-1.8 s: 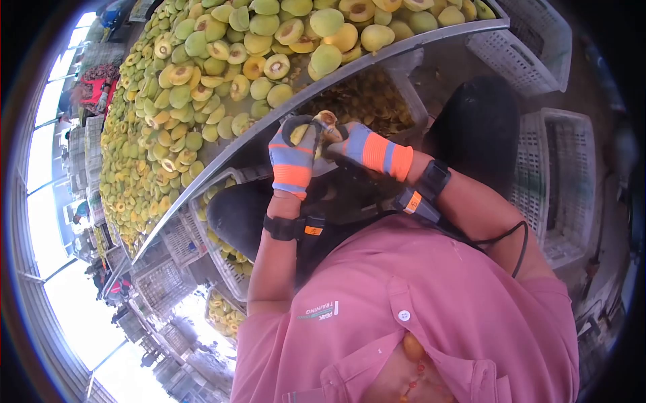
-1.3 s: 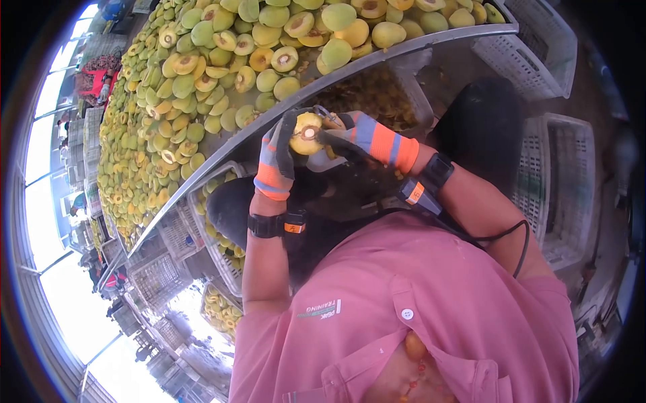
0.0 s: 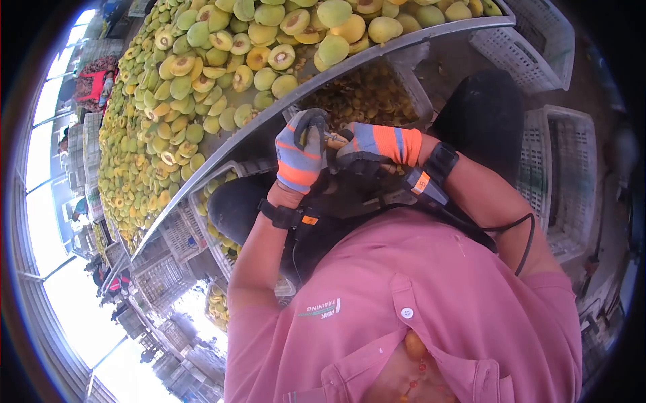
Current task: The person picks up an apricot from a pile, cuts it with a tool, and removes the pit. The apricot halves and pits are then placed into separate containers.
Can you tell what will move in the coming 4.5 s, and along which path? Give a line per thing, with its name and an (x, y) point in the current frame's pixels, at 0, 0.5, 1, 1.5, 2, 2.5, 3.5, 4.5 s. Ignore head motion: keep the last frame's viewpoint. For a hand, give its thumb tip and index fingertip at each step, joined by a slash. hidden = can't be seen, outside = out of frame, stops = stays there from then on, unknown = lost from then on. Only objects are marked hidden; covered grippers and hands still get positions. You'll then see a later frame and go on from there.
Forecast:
wooden-handled pitting knife: (341, 143) (341, 150) (338, 152) (355, 108) (350, 107) (345, 114) (343, 104) (343, 111)
yellow-green apricot half: (314, 136) (319, 142) (317, 142) (183, 205) hidden hidden hidden hidden
yellow-green apricot half: hidden hidden hidden hidden (183, 63) (218, 78) (316, 112) (257, 169)
left hand: (315, 124)/(321, 116) (316, 127)/(321, 115) (317, 128)/(319, 120) (187, 194)/(180, 191) (198, 69)/(177, 63) (238, 93)/(221, 77) (306, 122)/(283, 81) (243, 161)/(243, 142)
right hand: (338, 165)/(342, 168) (340, 169)/(340, 172) (343, 164)/(340, 174) (336, 98)/(332, 102) (333, 106)/(335, 117) (332, 127)/(328, 129) (328, 95)/(326, 113) (330, 125)/(330, 126)

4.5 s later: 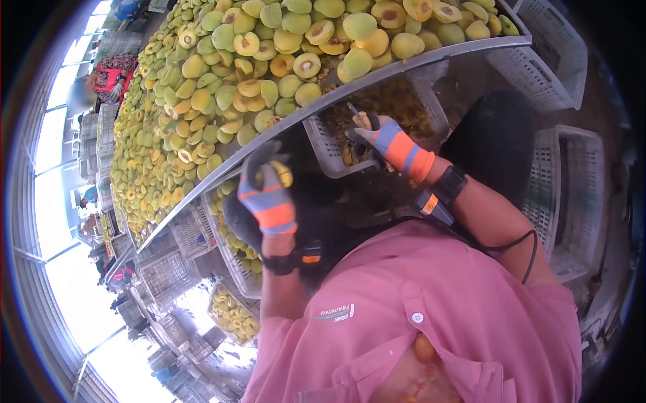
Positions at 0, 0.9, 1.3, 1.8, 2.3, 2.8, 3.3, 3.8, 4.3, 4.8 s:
wooden-handled pitting knife: (364, 124) (352, 133) (342, 124) (348, 112) (351, 127) (351, 136) (348, 157) (345, 149) (347, 162) (351, 154)
yellow-green apricot half: hidden (243, 93) (302, 125) (331, 128) (329, 128) (334, 132) (336, 144) (329, 146) (308, 157) (285, 170)
left hand: (265, 166)/(266, 148) (256, 92)/(239, 89) (303, 123)/(302, 105) (325, 118)/(331, 112) (325, 120)/(322, 107) (324, 122)/(329, 117) (325, 133)/(337, 132) (313, 132)/(320, 131) (316, 144)/(318, 139) (243, 164)/(284, 147)
right hand: (351, 137)/(351, 137) (345, 146)/(345, 142) (340, 140)/(336, 131) (340, 129)/(344, 114) (348, 141)/(351, 136) (344, 148)/(348, 146) (345, 173)/(340, 178) (338, 165)/(335, 161) (347, 179)/(345, 178) (345, 171)/(348, 179)

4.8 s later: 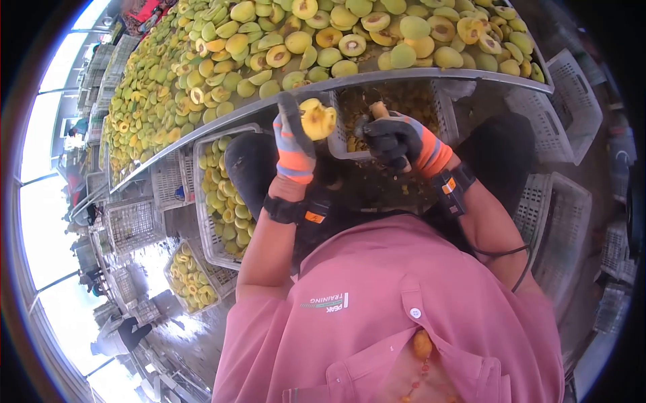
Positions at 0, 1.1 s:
wooden-handled pitting knife: (385, 123) (360, 142)
yellow-green apricot half: (316, 119) (336, 129)
left hand: (279, 97)/(320, 100) (312, 107)/(342, 112)
right hand: (374, 137)/(375, 145) (359, 148)/(349, 166)

